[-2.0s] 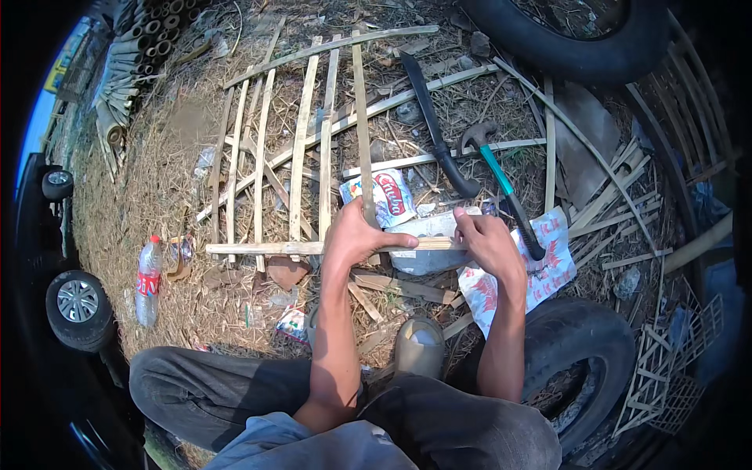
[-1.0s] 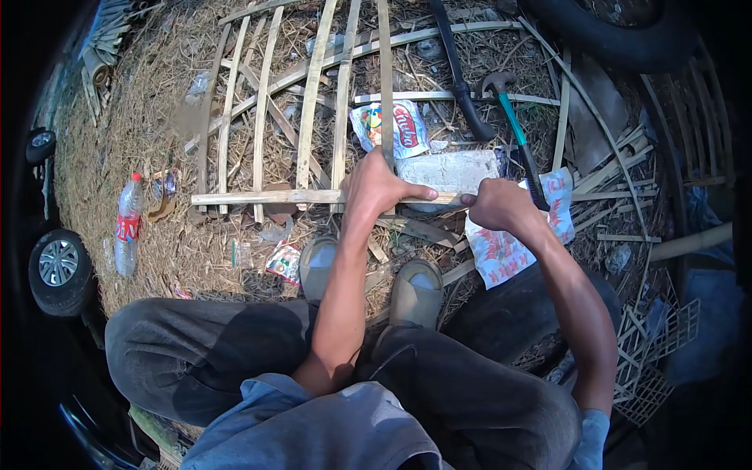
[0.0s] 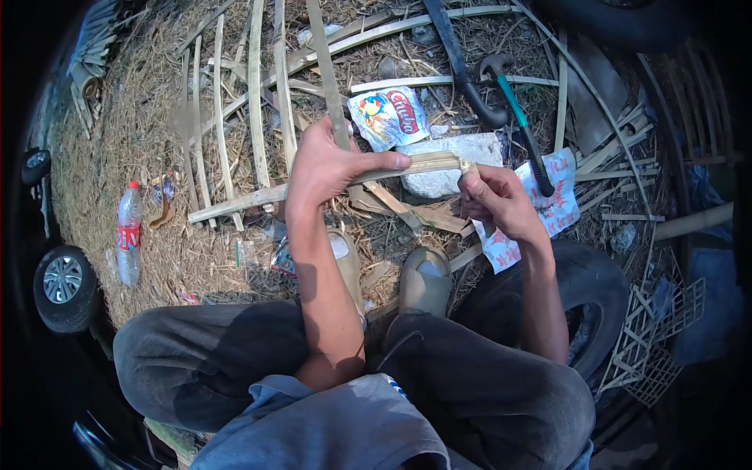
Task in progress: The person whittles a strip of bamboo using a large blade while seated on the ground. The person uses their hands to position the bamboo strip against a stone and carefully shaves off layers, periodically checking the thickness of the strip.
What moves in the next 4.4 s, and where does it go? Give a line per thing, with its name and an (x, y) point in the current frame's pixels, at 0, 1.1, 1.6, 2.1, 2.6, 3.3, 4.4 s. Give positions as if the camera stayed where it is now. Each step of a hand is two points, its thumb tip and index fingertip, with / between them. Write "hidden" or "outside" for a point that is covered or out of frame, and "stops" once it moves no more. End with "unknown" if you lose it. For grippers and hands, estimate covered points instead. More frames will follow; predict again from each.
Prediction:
bamboo lattice frame: (259, 88) (281, 106) (279, 116) (285, 99) (277, 101) (277, 106) (274, 121)
short bamboo offcut: (468, 170) (462, 179) (465, 204) (467, 230) (435, 206) (459, 212) (520, 154)
left hand: (411, 159)/(371, 130) (443, 185)/(428, 164) (435, 181)/(429, 171) (430, 206)/(412, 193) (421, 193)/(407, 193) (425, 201)/(409, 201) (409, 228)/(409, 205)
right hand: (470, 172)/(471, 204) (468, 181)/(469, 187) (476, 190)/(477, 186) (436, 218)/(434, 223) (437, 206)/(436, 207) (455, 199)/(452, 227) (423, 225)/(426, 218)

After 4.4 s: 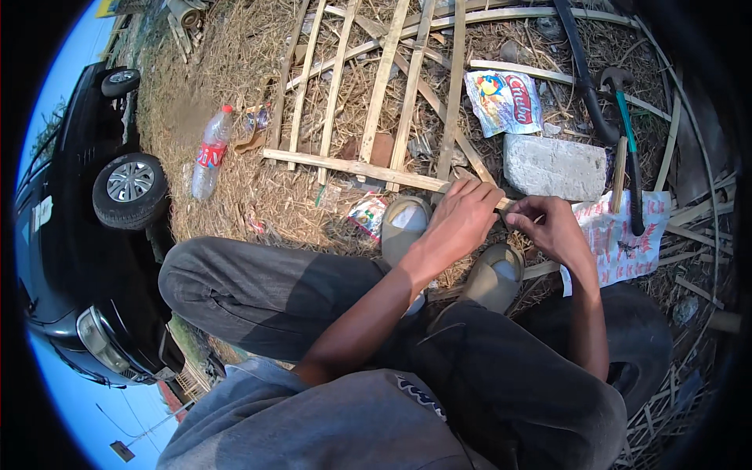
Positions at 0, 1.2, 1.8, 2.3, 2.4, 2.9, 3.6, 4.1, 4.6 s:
bamboo lattice frame: (381, 76) (355, 33) hidden outside outside (432, 25) outside (418, 49) (428, 31)
left hand: (495, 219)/(500, 195) (469, 131)/(419, 117) unknown
right hand: (509, 219)/(514, 214) (579, 158)/(576, 109) unknown

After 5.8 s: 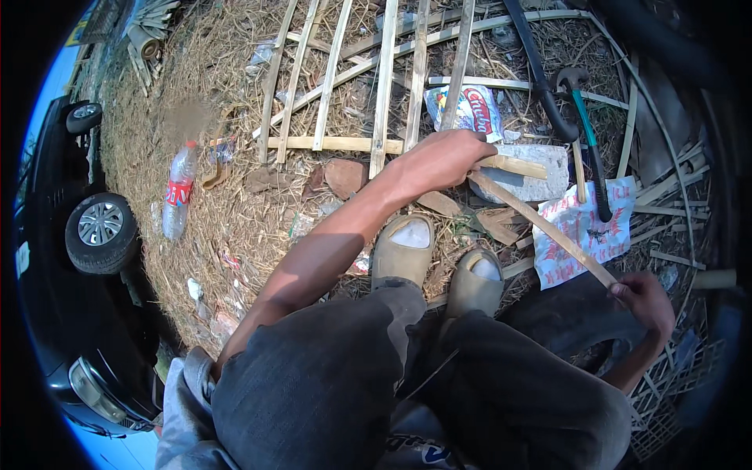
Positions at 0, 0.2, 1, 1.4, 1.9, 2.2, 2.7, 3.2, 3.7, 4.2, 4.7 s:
long bamboo strip: (545, 227) (584, 238) (511, 59) (550, 74) (549, 84) (536, 84) (530, 61) (522, 79) (518, 80) (515, 84) (524, 74)
black machete: (535, 65) (535, 65) (535, 65) (535, 65) (535, 65) (535, 65) (556, 63) (676, 214) (630, 187) (627, 172) (641, 197)
left hand: (475, 166)/(488, 152) (472, 166)/(486, 153) (486, 172)/(488, 157) (526, 153)/(513, 132) (529, 143)/(520, 140) (526, 140)/(515, 141) (517, 123)/(511, 128) (521, 125)/(511, 134) (519, 122)/(509, 132) stops
right hand: (613, 288)/(616, 298) (679, 325)/(677, 329) (528, 161)/(518, 172) (521, 178)/(515, 185) (507, 185)/(516, 178) (526, 166)/(534, 166) (555, 94)/(557, 122) (729, 298)/(730, 304) (695, 223)/(711, 253) (675, 182)/(706, 214) (667, 198)/(704, 251)

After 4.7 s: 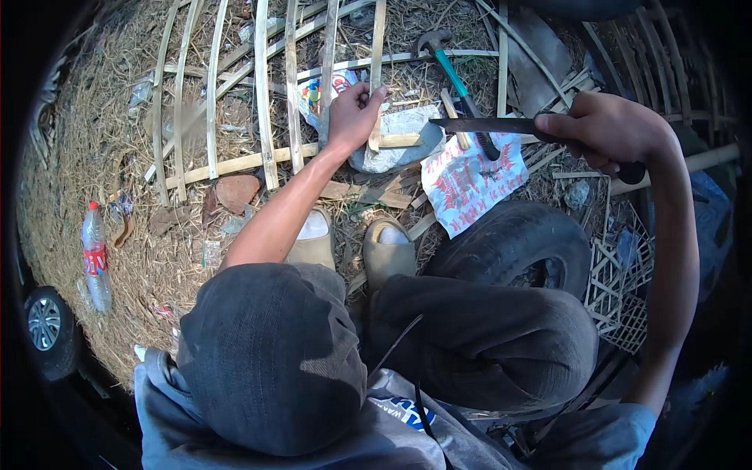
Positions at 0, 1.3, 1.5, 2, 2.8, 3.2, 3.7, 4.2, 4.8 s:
long bamboo strip: (377, 49) (384, 34) (371, 38) (378, 34) (372, 44) (380, 48) (396, 54) (311, 71) (238, 103)
black machete: (511, 126) (570, 105) (553, 90) (534, 98) (526, 71) (543, 104) (473, 146) (467, 124) (406, 132)
left hand: (385, 89)/(378, 101) (388, 89)/(379, 102) (380, 89)/(373, 99) (385, 88)/(376, 99) (381, 88)/(371, 101) (385, 86)/(377, 99) (405, 97)/(396, 108) (389, 103)/(375, 101) (380, 113)/(364, 94)
right hand: (544, 121)/(600, 155) (477, 95)/(480, 125) (455, 98)/(459, 126) (451, 108)/(449, 132) (449, 105)/(446, 124) (473, 131)/(474, 151) (448, 188)/(456, 199) (421, 173)/(420, 197) (413, 173)/(396, 208)

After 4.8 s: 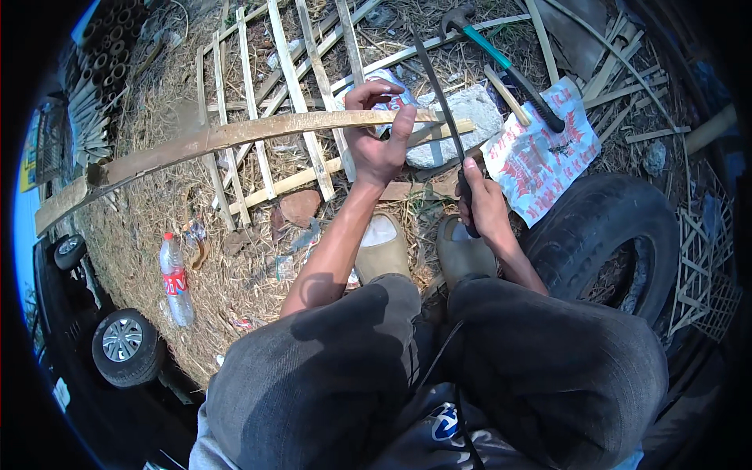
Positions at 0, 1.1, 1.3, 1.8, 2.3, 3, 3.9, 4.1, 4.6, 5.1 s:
long bamboo strip: (264, 127) (266, 115) (271, 118) (273, 127) (280, 40) (314, 62) (308, 50) (324, 71) (323, 76) (336, 80)
black machete: (447, 117) (435, 103) (445, 106) (426, 99) (492, 68) (474, 87) (477, 121) (473, 119) (459, 80) (474, 114)
left hand: (408, 103)/(386, 89) (307, 74)/(349, 102) (305, 77)/(350, 105) (301, 87)/(349, 108) (354, 19)/(403, 51) (438, 35)/(458, 83) (398, 41)/(417, 58) (271, 80)/(332, 22) (150, 132)/(229, 76) (149, 131)/(236, 92)
right hand: (470, 162)/(461, 201) (455, 147)/(457, 191) (464, 143)/(464, 186) (450, 144)/(457, 182) (509, 109)/(502, 152) (497, 132)/(490, 162) (491, 143)/(488, 162) (487, 145)/(485, 164) (486, 146)/(478, 163) (480, 141)/(476, 182)

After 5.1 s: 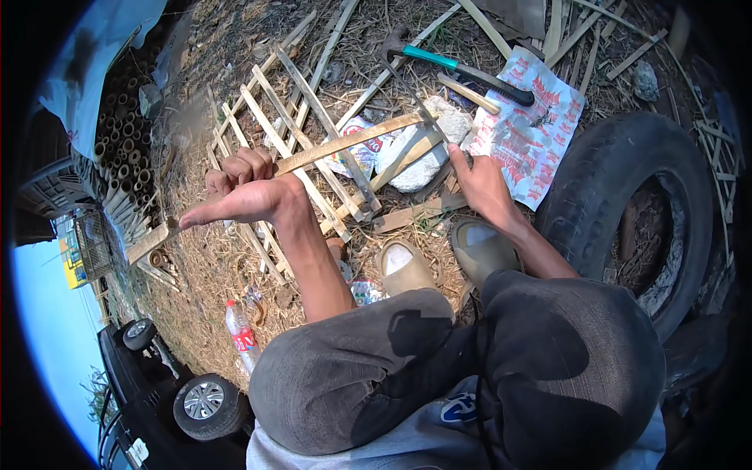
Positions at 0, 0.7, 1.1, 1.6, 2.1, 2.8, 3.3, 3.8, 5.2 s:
long bamboo strip: (291, 162) (296, 176) (300, 179) (310, 170) (329, 165) (261, 74) (403, 159) (379, 173) (229, 57)
black machete: (437, 127) (396, 127) (436, 122) (406, 119) (454, 130) (462, 100) (472, 98) (433, 84) (398, 44)
left hand: (181, 238)/(229, 196) (188, 241)/(236, 209) (186, 248)/(244, 214) (190, 250)/(247, 211) (236, 251)/(267, 219) (178, 63)/(237, 25) (382, 83)/(418, 106) (366, 153)/(393, 162) (255, 35)/(240, 22)
right hand: (449, 150)/(467, 187) (431, 166)/(453, 195) (454, 151)/(471, 192) (446, 160)/(459, 183) (471, 153)/(476, 176) (490, 139)/(489, 176) (518, 168)/(507, 206) (442, 157)/(455, 150) (462, 118)/(447, 163)

